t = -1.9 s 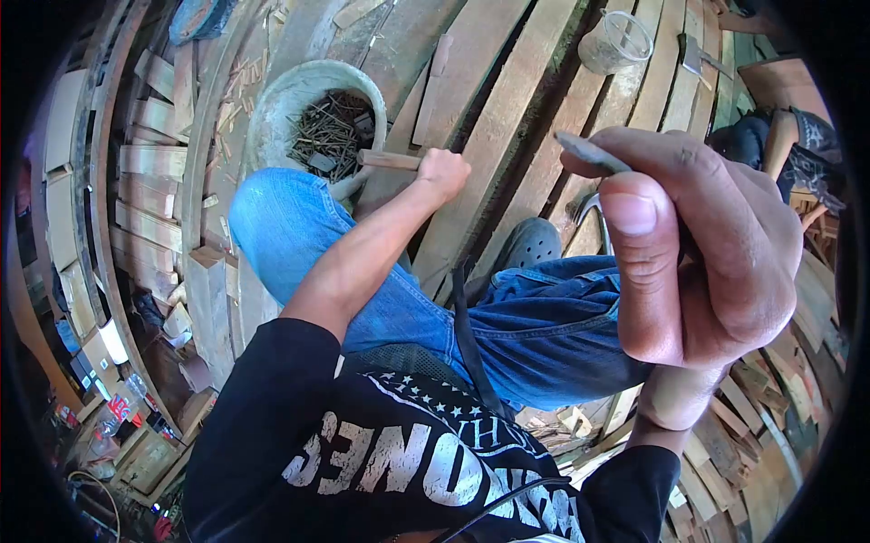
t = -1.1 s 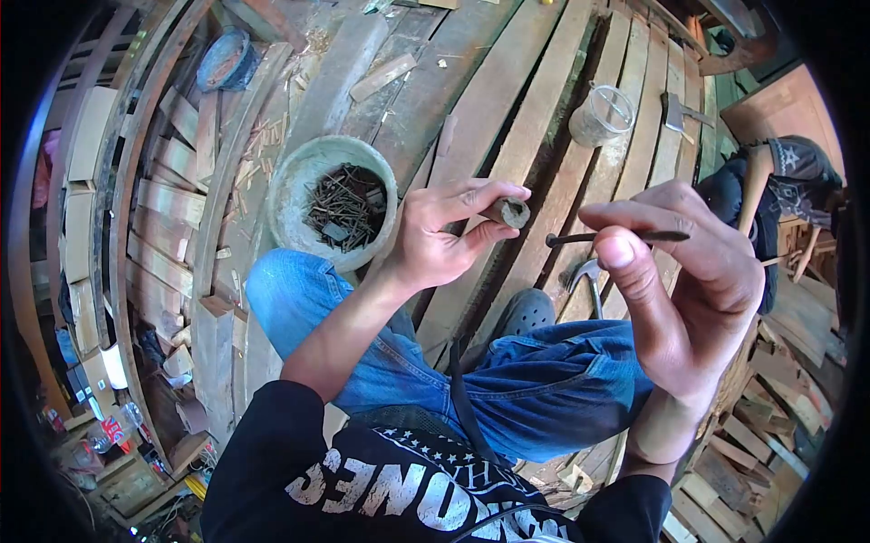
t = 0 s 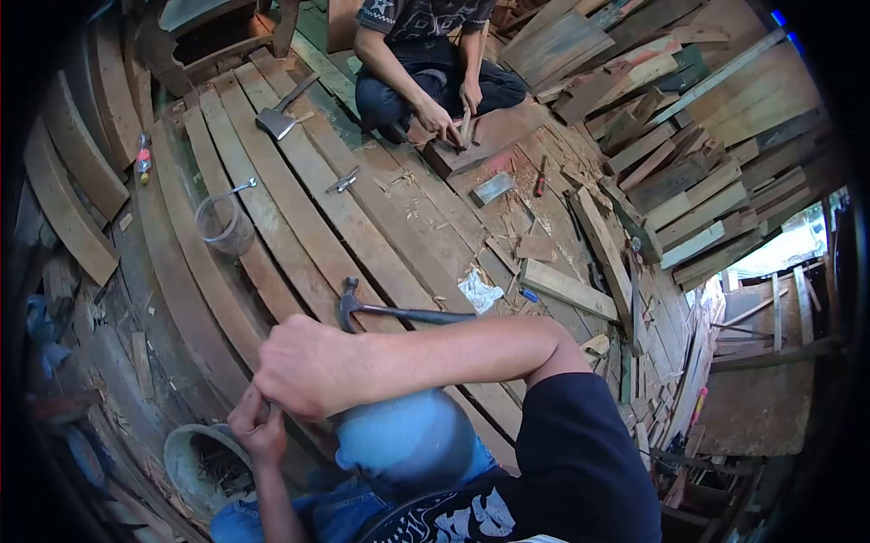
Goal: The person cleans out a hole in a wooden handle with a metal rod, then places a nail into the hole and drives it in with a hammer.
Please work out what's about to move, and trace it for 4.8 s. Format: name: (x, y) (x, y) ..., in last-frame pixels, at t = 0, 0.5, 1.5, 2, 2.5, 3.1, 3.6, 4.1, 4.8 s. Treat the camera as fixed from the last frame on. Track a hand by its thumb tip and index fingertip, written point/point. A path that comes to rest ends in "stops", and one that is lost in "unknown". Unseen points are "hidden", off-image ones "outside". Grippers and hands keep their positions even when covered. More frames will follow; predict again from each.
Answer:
wooden handle: (256, 377) (312, 303) (332, 278) (325, 275) (300, 258) (295, 273) (286, 263) hidden hidden
claw hammer: (391, 311) (391, 311) (391, 311) (391, 311) (391, 311) (385, 312) (393, 242) (359, 202) (356, 190)
left hand: (276, 396)/(265, 377) (316, 308)/(313, 282) (337, 286)/(338, 266) (323, 283)/(322, 271) (318, 268)/(312, 257) (305, 254)/(300, 248) stops
right hand: (295, 393)/(299, 380) (334, 288)/(346, 283) (356, 264)/(357, 264) (327, 256)/(331, 256) (315, 244)/(311, 244) (386, 319)/(390, 301) (400, 260)/(404, 274) (376, 225)/(397, 235) (371, 212)/(391, 227)

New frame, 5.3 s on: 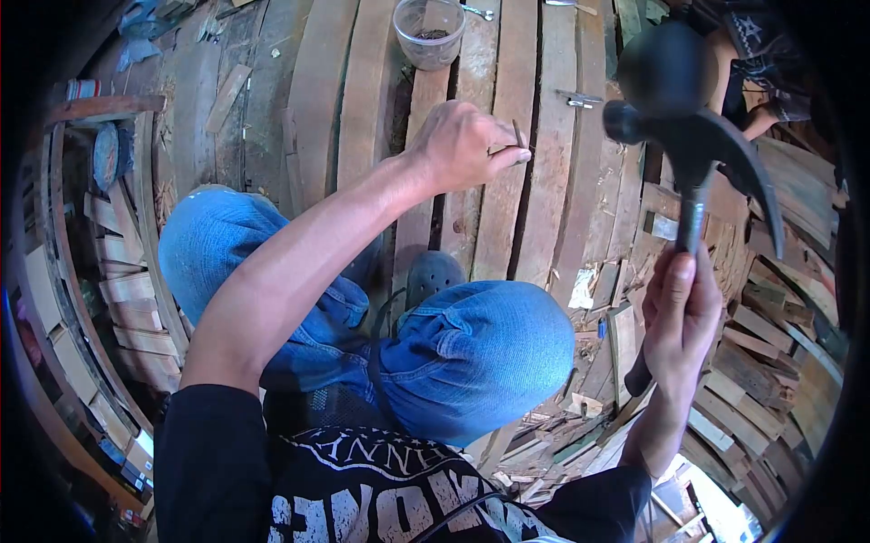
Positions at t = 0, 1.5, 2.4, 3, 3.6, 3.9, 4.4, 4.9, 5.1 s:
wooden handle: hidden (492, 151) (475, 172) hidden hidden hidden hidden hidden hidden
thin metal rod: (519, 137) (477, 119) (504, 136) (515, 147) (519, 152) (522, 151) (517, 150) stops
claw hammer: (691, 210) hidden (580, 171) (632, 208) (662, 204) (676, 214) (634, 212) (699, 221) (645, 208)
left hand: (520, 154)/(516, 147) (494, 141)/(489, 132) (503, 155)/(484, 150) (511, 165)/(478, 154) (513, 166)/(482, 161) (511, 166)/(492, 158) (521, 161)/(496, 155) (518, 166)/(484, 161) (519, 162)/(484, 160)

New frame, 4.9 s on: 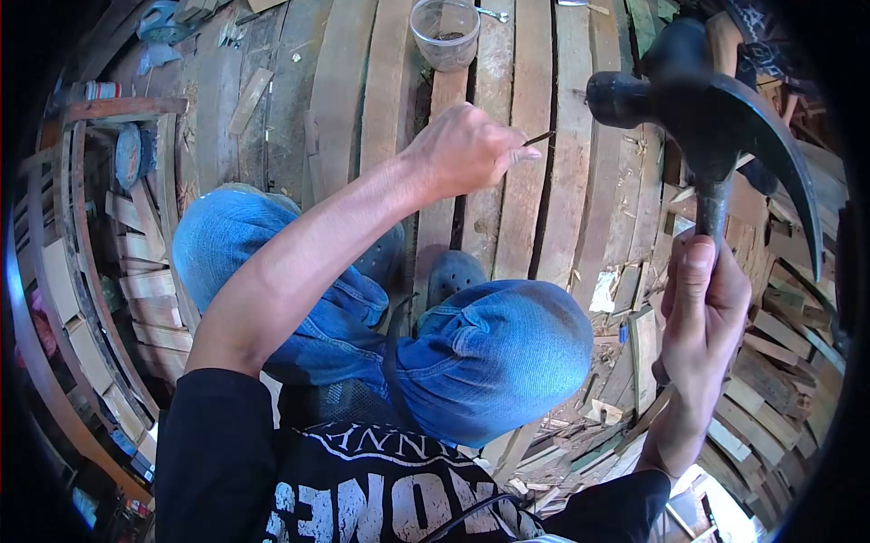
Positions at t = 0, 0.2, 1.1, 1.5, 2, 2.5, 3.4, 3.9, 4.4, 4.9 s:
wooden handle: hidden hidden hidden hidden hidden hidden hidden (487, 171) (510, 170) (494, 181)
thin metal rod: (537, 138) (536, 137) (539, 141) (535, 140) (538, 138) (537, 140) (531, 149) (537, 150) (531, 165) (524, 176)
claw hammer: (711, 194) (656, 187) (692, 191) (690, 188) (659, 189) (733, 207) (736, 212) (640, 179) (592, 146) (587, 154)
left hand: (535, 159)/(502, 155) (536, 155)/(501, 153) (537, 156)/(505, 155) (530, 155)/(503, 157) (529, 150)/(513, 150) (528, 157)/(526, 149) (519, 158)/(526, 155) (513, 172)/(524, 155) (498, 159)/(521, 152) (499, 198)/(510, 163)
right hand: (691, 229)/(662, 259) (652, 222)/(646, 254) (666, 232)/(653, 249) (664, 230)/(653, 247) (656, 221)/(647, 257) (710, 239)/(680, 281) (713, 248)/(680, 274) (576, 224)/(609, 215) (541, 176)/(544, 161) (548, 168)/(554, 156)

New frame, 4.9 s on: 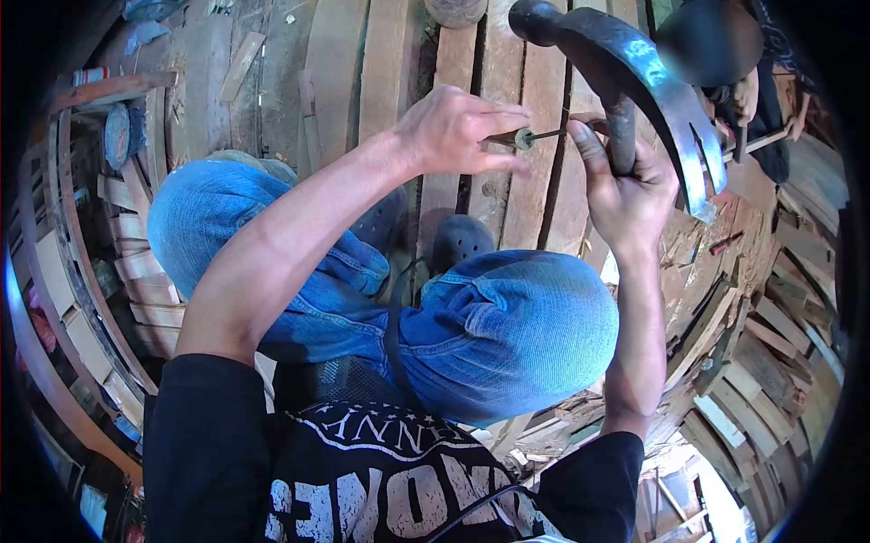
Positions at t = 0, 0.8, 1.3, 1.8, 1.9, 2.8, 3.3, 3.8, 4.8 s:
wooden handle: (510, 140) (509, 134) (508, 131) (522, 125) (525, 124) hidden hidden hidden (487, 89)
thin metal rod: (548, 134) (540, 136) (534, 137) (545, 124) (546, 117) hidden hidden (543, 111) (569, 134)
claw hammer: (618, 115) (564, 162) (537, 208) (556, 189) (560, 173) (542, 150) (554, 129) (663, 120) (580, 134)
left hand: (515, 158)/(528, 120) (513, 154)/(516, 147) (509, 144)/(528, 115) (530, 133)/(552, 109) (527, 128)/(548, 108) (486, 147)/(516, 128) (527, 142)/(549, 126) (532, 108)/(539, 99) (539, 124)/(543, 111)
right hand: (576, 127)/(581, 115) (579, 147)/(562, 119) (562, 181)/(549, 143) (577, 178)/(556, 124) (579, 168)/(556, 114) (551, 173)/(550, 120) (580, 152)/(578, 105) (637, 116)/(642, 110) outside

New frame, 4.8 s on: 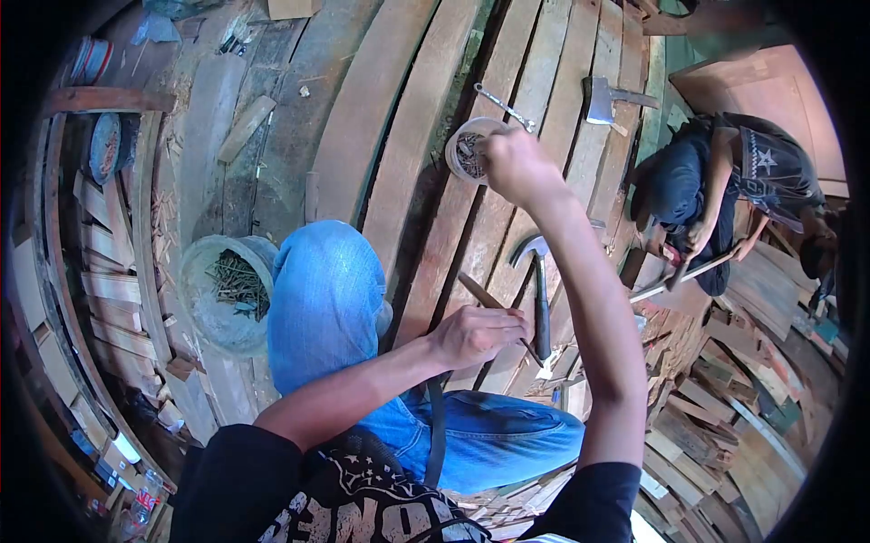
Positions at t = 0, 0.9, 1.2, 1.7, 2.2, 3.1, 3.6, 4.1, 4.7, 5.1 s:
wooden handle: (487, 301) (478, 297) (478, 295) (496, 299) (514, 303) (502, 320) (503, 323) (501, 325) (497, 330) (492, 328)
thin metal rod: (533, 353) (524, 350) (523, 340) (519, 305) (513, 268) (520, 290) (519, 291) (516, 289) stops
small nail: hidden hidden (508, 171) (552, 304) (535, 309) (521, 309) stops
left hand: (515, 339)/(521, 333) (511, 341)/(516, 334) (508, 329)/(518, 324) (518, 300)/(522, 299) (521, 288)/(522, 277) (525, 302)/(527, 290) (522, 306)/(524, 294) (519, 310)/(519, 297) stops
right hand: (490, 153)/(487, 151) (478, 151)/(483, 158) (515, 178)/(520, 173) (552, 311)/(560, 303) (531, 310)/(548, 299) (517, 307)/(534, 310) (518, 312)/(535, 314) (517, 312)/(551, 303) (519, 316)/(552, 295) (513, 315)/(542, 294)

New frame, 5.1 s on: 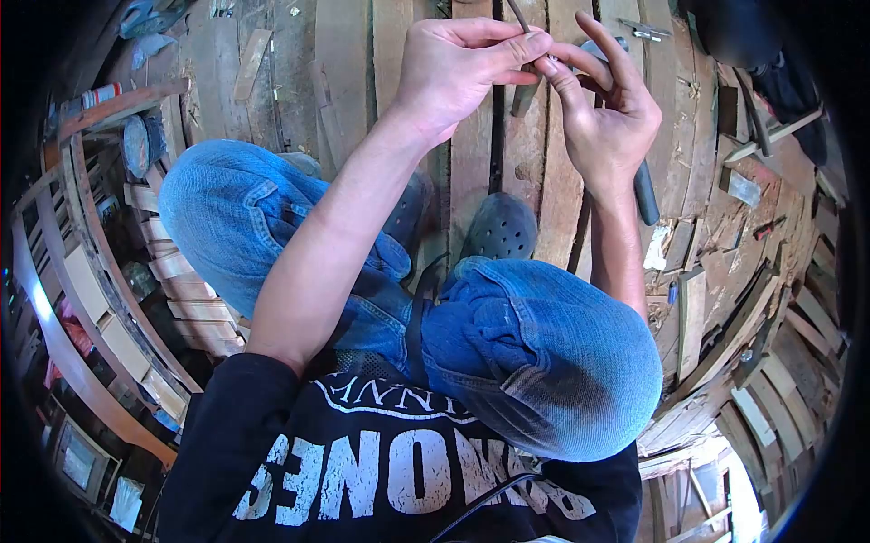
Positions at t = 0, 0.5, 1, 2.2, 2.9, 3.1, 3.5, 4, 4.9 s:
thin metal rod: (519, 18) (521, 20) (524, 20) (525, 29) (535, 41) (539, 48) (536, 49) (532, 49) (541, 62)
small nail: (552, 60) (552, 60) (556, 67) (556, 67) (559, 79) (563, 78) (564, 77) (558, 70) (561, 67)
left hand: (542, 42)/(541, 39) (541, 46)/(542, 43) (544, 55)/(546, 51) (544, 57)/(545, 53) (547, 66)/(547, 56) (545, 69)/(548, 56) (556, 73)/(558, 61) (548, 72)/(550, 58) (547, 74)/(554, 61)
right hand: (547, 61)/(577, 19) (553, 59)/(582, 18) (566, 69)/(623, 0) (558, 70)/(564, 57) (559, 72)/(601, 33) (565, 77)/(602, 32) (572, 79)/(605, 34) (564, 82)/(608, 41) (554, 92)/(617, 54)

